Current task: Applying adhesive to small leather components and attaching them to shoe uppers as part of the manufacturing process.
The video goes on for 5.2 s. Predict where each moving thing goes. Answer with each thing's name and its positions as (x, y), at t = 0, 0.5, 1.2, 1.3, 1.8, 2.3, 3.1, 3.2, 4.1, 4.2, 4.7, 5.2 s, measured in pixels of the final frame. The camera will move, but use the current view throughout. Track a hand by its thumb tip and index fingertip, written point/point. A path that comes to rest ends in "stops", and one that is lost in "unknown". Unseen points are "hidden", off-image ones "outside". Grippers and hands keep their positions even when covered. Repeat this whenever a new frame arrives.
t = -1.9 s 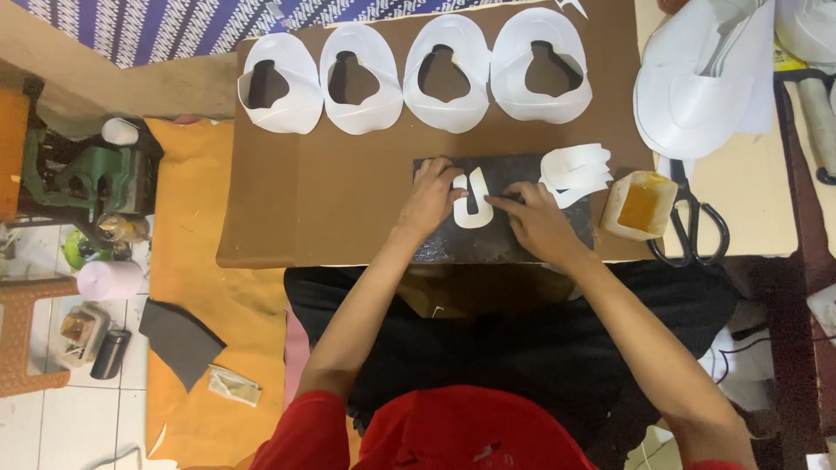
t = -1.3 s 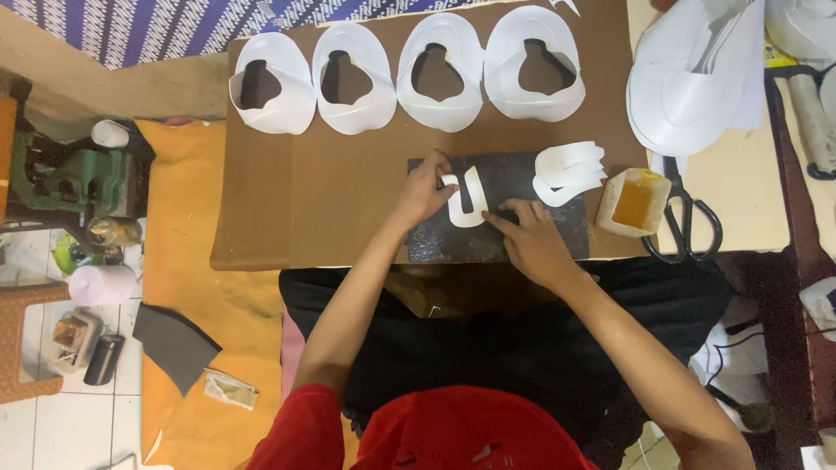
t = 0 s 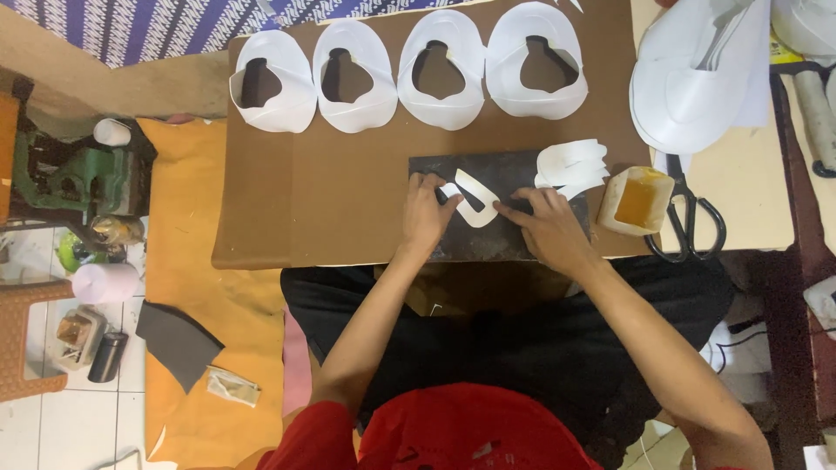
left hand: (458, 199)/(441, 187) (471, 226)/(471, 216) (484, 231)/(483, 217) (480, 231)/(483, 214) (483, 228)/(485, 217) (482, 226)/(485, 214) (482, 198)/(464, 194) (476, 202)/(464, 193) (451, 199)/(445, 200) (458, 197)/(445, 188) (465, 197)/(446, 184) (467, 194)/(448, 181)
right hand: (527, 223)/(498, 209) (523, 229)/(495, 213) (528, 218)/(498, 210) (527, 224)/(498, 216) (524, 206)/(496, 193) (524, 225)/(498, 213) (652, 216)/(650, 181) (646, 208)/(655, 184) (629, 224)/(645, 226) (636, 226)/(647, 218) (505, 215)/(485, 196) (501, 213)/(481, 198)

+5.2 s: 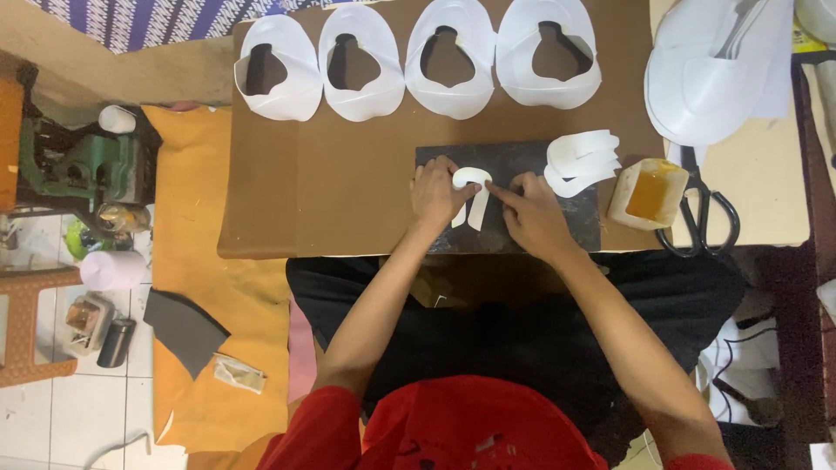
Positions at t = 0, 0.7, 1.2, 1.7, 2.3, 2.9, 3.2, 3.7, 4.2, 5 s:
white U-shaped leather piece: (473, 193) (474, 191) (458, 186) (388, 150) stops
white U-shaped leather piece: hidden hidden hidden hidden hidden (578, 144) (516, 126) (467, 194) stops
left hand: (475, 188)/(456, 175) (474, 187)/(455, 174) (464, 180)/(450, 165) (390, 143)/(374, 131) (533, 163)/(526, 145) (552, 150)/(549, 142) (496, 136)/(502, 135) (456, 205)/(449, 210) (471, 204)/(470, 185) (470, 203)/(469, 193)
right hand: (510, 208)/(490, 192) (500, 240)/(487, 233) (525, 237)/(510, 209) (522, 245)/(514, 216) (641, 205)/(679, 193) (659, 203)/(668, 194) (650, 217)/(662, 211) (649, 221)/(674, 220) (499, 181)/(477, 169) (499, 186)/(478, 180)

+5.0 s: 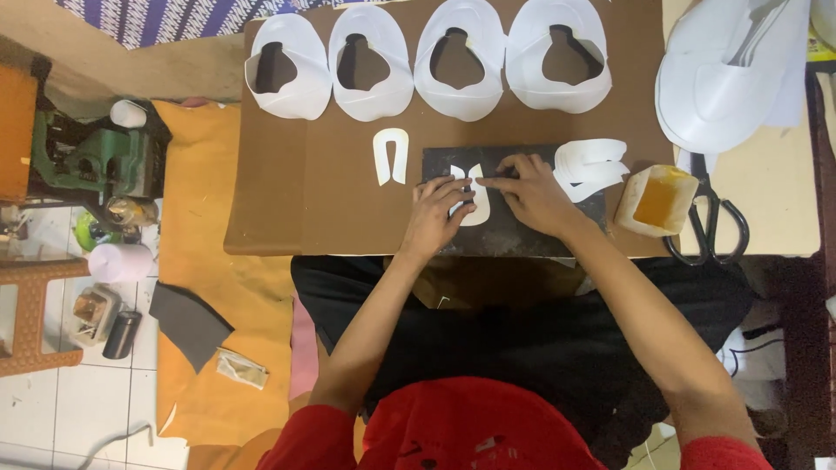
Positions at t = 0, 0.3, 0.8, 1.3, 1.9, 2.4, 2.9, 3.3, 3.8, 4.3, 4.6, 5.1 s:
left hand: (477, 207)/(477, 197) (473, 198)/(472, 197) (459, 188)/(467, 175) (467, 225)/(467, 188) (466, 225)/(468, 210) (472, 225)/(463, 205) (483, 224)/(472, 208) (487, 222)/(480, 205) (484, 216)/(480, 203) (475, 180)/(466, 152) (479, 202)/(474, 170) (477, 202)/(470, 172)
right hand: (507, 191)/(486, 185) (516, 212)/(489, 204) (514, 236)/(487, 220) (531, 221)/(509, 203) (502, 237)/(488, 218) (533, 229)/(526, 198) (541, 222)/(531, 194) (526, 204)/(499, 189) (521, 200)/(494, 188) (525, 207)/(500, 196) (526, 219)/(503, 208) (519, 209)/(498, 197)

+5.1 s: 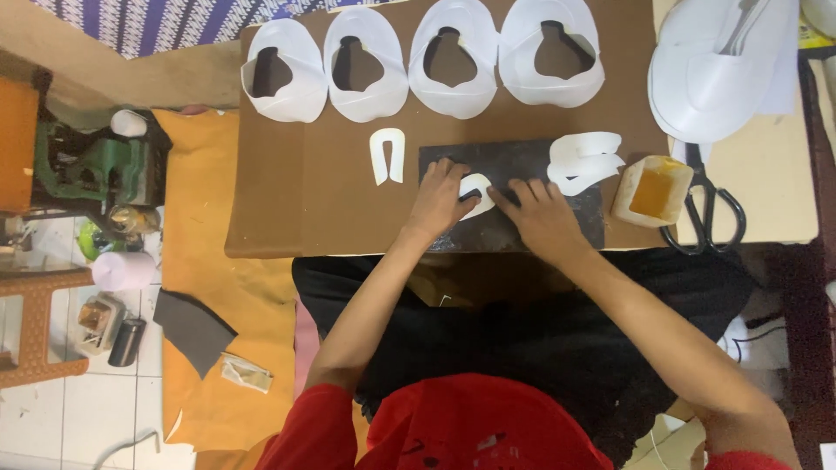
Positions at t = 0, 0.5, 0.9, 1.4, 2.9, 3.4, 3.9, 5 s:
white U-shaped leather piece: (475, 195) (479, 196) (477, 202) (480, 215) (494, 216) stops
left hand: (474, 202)/(466, 172) (477, 201)/(467, 172) (481, 202)/(475, 190) (489, 205)/(470, 188) (494, 229)/(499, 212) (491, 230)/(495, 210) (488, 232)/(494, 212) (491, 208)/(494, 203)
right hand: (515, 207)/(494, 196) (530, 220)/(514, 195) (579, 225)/(584, 202) (622, 196)/(656, 183) (533, 208)/(511, 198) (525, 240)/(502, 224) (514, 263)/(494, 248) (514, 266)/(501, 249)

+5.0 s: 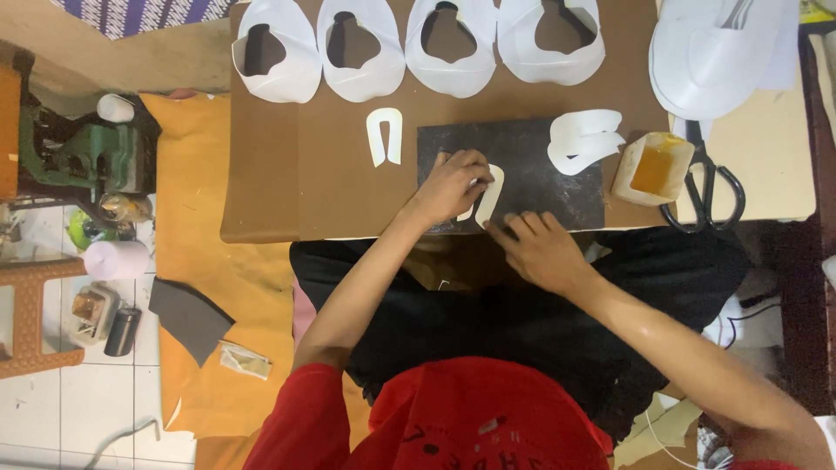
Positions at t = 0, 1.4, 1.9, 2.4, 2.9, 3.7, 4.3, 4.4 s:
white U-shaped leather piece: (487, 192) (348, 175) (342, 145) (335, 140) stops
white U-shaped leather piece: hidden hidden hidden hidden (583, 130) (586, 115) (498, 169) (489, 170)
left hand: (484, 189)/(487, 184) (336, 157)/(343, 158) (319, 121)/(330, 127) (346, 134)/(321, 123) (571, 139)/(559, 109) (566, 132)/(561, 121) (484, 176)/(478, 186) (474, 175)/(464, 186)
right hand: (508, 247)/(494, 230) (529, 213)/(544, 184) (531, 217)/(544, 190) (549, 219)/(570, 184) (621, 186)/(654, 172) (634, 204)/(656, 192) (652, 202)/(672, 192) (654, 200)/(677, 187)

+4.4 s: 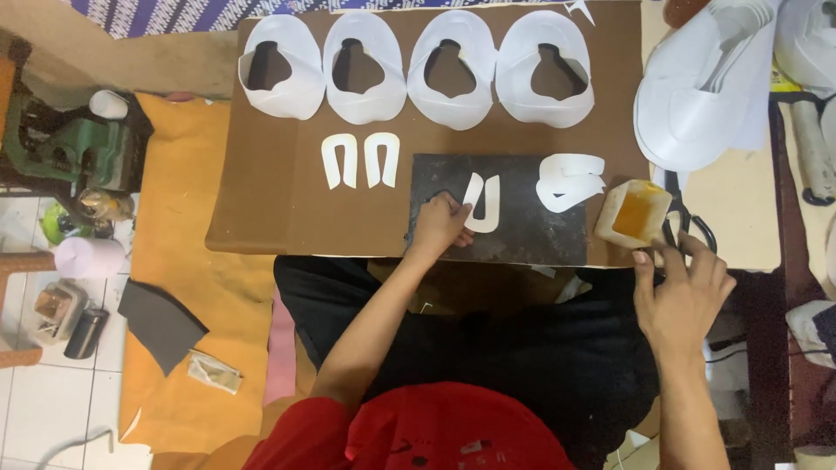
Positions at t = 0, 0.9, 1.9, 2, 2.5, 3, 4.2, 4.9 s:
left hand: (467, 208)/(457, 218) (477, 218)/(482, 200) (475, 208)/(481, 204) (475, 207)/(481, 203) (478, 218)/(485, 203) (472, 213)/(486, 203) (466, 218)/(460, 188) (451, 205)/(449, 182)
right hand: (637, 250)/(659, 240) (503, 199)/(482, 186) (517, 223)/(491, 212) (518, 231)/(492, 218) (506, 252)/(492, 233) (482, 252)/(470, 233) (616, 222)/(630, 222) (585, 241)/(598, 231)

